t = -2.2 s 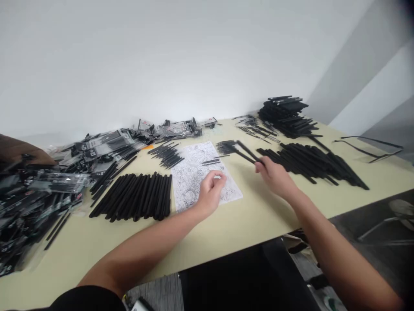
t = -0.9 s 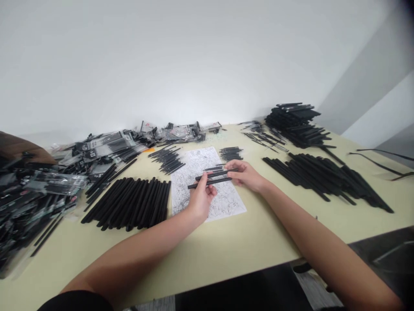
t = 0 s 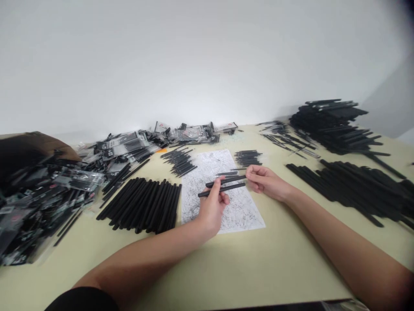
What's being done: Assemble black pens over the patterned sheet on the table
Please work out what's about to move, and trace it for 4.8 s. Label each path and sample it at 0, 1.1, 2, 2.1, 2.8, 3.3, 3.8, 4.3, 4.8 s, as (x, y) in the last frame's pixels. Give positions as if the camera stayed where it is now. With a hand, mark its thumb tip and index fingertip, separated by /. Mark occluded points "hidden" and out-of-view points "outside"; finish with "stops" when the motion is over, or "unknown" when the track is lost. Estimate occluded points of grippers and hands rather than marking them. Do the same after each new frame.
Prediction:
left hand: (221, 177)/(224, 177) (217, 176)/(223, 179) (216, 175)/(223, 180) (216, 176)/(223, 180) (219, 176)/(223, 180) (226, 180)/(220, 184) (227, 180)/(220, 182) (227, 180)/(220, 186) (226, 179)/(219, 188)
right hand: (246, 174)/(251, 178) (242, 177)/(254, 188) (243, 184)/(248, 182) (243, 178)/(249, 187) (241, 175)/(250, 187) (244, 171)/(248, 176) (246, 166)/(258, 185) (243, 174)/(259, 185) (244, 175)/(253, 186)

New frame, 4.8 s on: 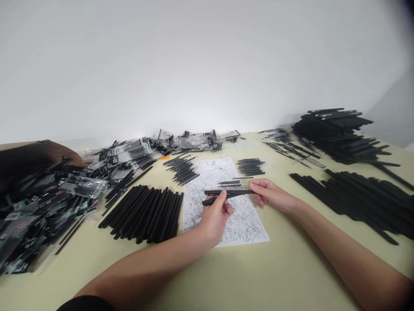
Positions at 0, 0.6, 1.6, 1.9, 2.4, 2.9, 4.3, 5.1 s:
thin pen refill: hidden hidden hidden hidden hidden hidden (244, 178) (235, 167)
left hand: (229, 189)/(222, 197) (236, 196)/(224, 193) (239, 196)/(234, 191) (234, 193)/(232, 191) (231, 190)/(231, 190) (230, 189)/(231, 190) (227, 187)/(229, 188) (226, 191)/(229, 189)
right hand: (248, 184)/(258, 195) (248, 183)/(258, 192) (247, 186)/(257, 194) (246, 193)/(253, 190) (247, 193)/(249, 187) (247, 196)/(252, 190) (251, 183)/(252, 189) (250, 169)/(243, 167)

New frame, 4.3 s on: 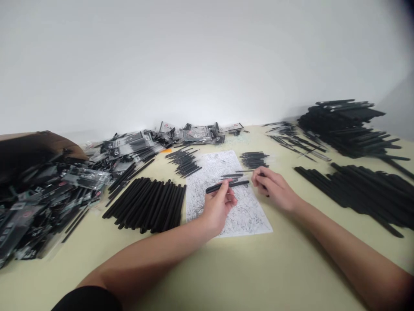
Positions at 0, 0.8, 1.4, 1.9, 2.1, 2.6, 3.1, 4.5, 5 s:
black pen: (227, 186) (225, 189) (219, 189) (226, 187) (227, 186) stops
thin pen refill: (246, 171) (237, 160) (193, 158) hidden hidden hidden hidden hidden hidden
thin pen refill: (231, 178) (231, 178) (231, 178) (231, 178) (231, 178) (231, 178) (240, 174) hidden hidden
right hand: (254, 176)/(255, 182) (253, 162)/(245, 160) (207, 159)/(203, 158) (244, 175)/(241, 176) (246, 177)/(242, 176) (253, 172)/(254, 174) (249, 173)/(247, 172) (241, 184)/(234, 186) (266, 160)/(257, 161)

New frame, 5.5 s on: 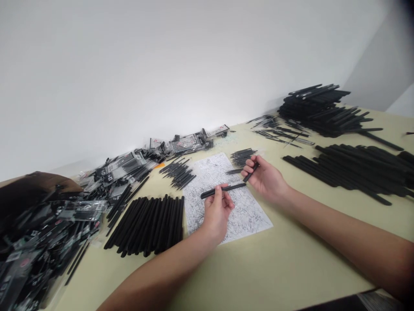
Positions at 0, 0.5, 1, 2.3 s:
black pen: (251, 173) (250, 175) (246, 175) (229, 184)
right hand: (255, 153)/(254, 161) (255, 156)/(255, 160) (247, 157)/(244, 166) (235, 181)/(230, 176)

